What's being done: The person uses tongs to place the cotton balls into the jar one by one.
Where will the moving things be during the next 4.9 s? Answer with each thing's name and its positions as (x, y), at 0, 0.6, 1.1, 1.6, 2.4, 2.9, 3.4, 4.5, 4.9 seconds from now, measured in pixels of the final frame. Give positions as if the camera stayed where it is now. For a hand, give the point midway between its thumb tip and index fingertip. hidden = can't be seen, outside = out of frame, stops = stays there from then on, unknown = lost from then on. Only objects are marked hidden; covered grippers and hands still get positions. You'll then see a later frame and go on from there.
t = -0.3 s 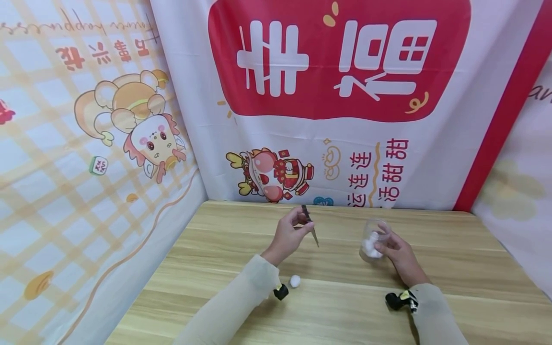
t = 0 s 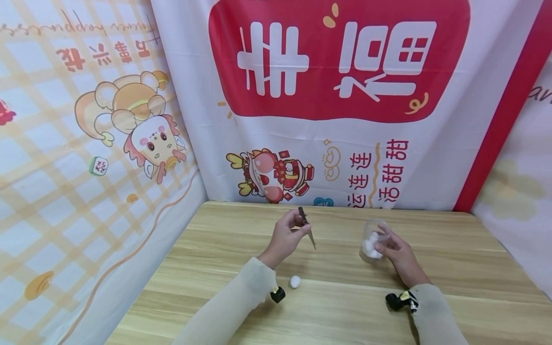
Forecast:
metal tweezers: (308, 228) (301, 234) (296, 238) (291, 244) (287, 252) (289, 256) (292, 260) (291, 256) (292, 249)
left hand: (304, 221) (299, 226) (292, 231) (288, 236) (285, 245) (287, 249) (290, 256) (290, 250) (291, 243)

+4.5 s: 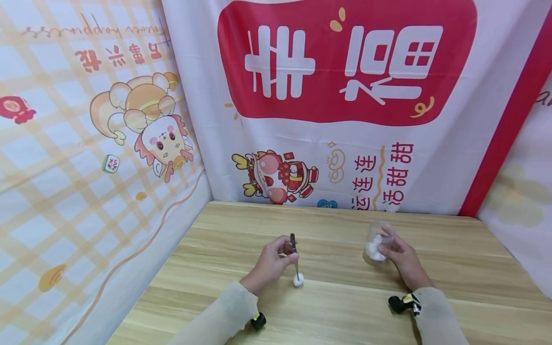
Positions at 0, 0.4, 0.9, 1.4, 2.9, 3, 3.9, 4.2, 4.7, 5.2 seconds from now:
metal tweezers: (295, 256) (296, 248) (296, 238) (298, 232) (313, 210) (316, 208) (332, 206) (339, 205) (349, 207) (357, 206)
white cotton ball: (298, 280) (299, 271) (300, 261) (302, 253) (316, 230) (318, 228) (332, 226) (339, 225) (349, 227) (359, 227)
left hand: (294, 250) (295, 243) (295, 233) (297, 227) (313, 205) (316, 202) (331, 200) (338, 200) (349, 200) (358, 201)

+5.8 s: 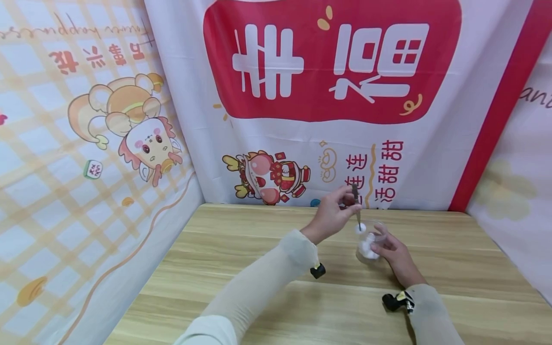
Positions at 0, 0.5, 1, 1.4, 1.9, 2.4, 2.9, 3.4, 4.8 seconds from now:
white cotton ball: (361, 228) (366, 228) (369, 226) (372, 224) (372, 225) (369, 227) (369, 229) (368, 227) hidden

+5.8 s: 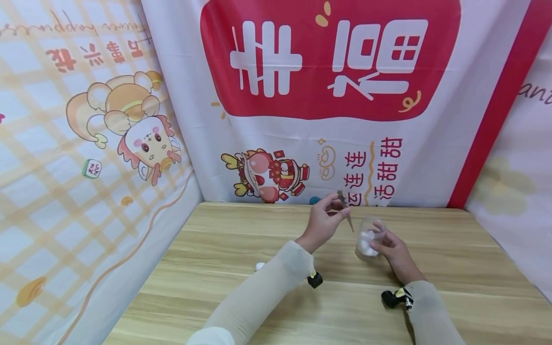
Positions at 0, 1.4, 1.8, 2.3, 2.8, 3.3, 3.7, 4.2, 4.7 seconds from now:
metal tweezers: (347, 211) (331, 218) (327, 219) (321, 221) (317, 225) (312, 227) (309, 228) (303, 231) (296, 234)
left hand: (344, 204) (328, 210) (324, 212) (318, 213) (314, 217) (311, 219) (306, 220) (300, 224) (293, 227)

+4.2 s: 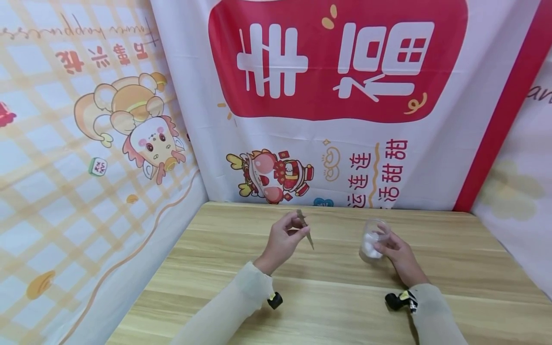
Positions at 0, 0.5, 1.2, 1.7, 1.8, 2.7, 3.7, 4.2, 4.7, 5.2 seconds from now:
metal tweezers: (306, 230) (299, 233) (290, 236) (287, 235) (285, 234) (273, 238) (262, 243) (260, 245) stops
left hand: (304, 222) (297, 226) (288, 229) (284, 227) (282, 227) (270, 232) (260, 237) (257, 238) stops

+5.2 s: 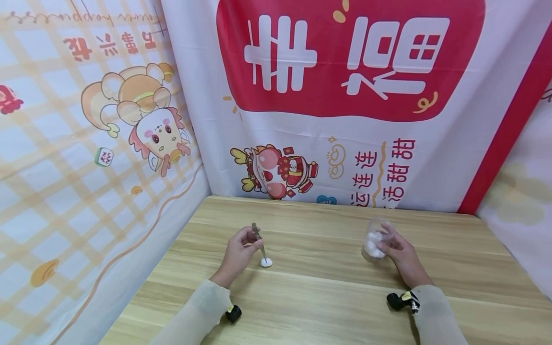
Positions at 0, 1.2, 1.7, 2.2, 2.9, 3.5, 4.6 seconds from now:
metal tweezers: (260, 243) (259, 243) (258, 243) (257, 241) (260, 235) (263, 226) (273, 221)
white cotton ball: (267, 263) (265, 261) (265, 262) (265, 261) (268, 256) (271, 247) (280, 242)
left hand: (258, 235) (256, 236) (256, 236) (255, 234) (258, 228) (260, 219) (269, 215)

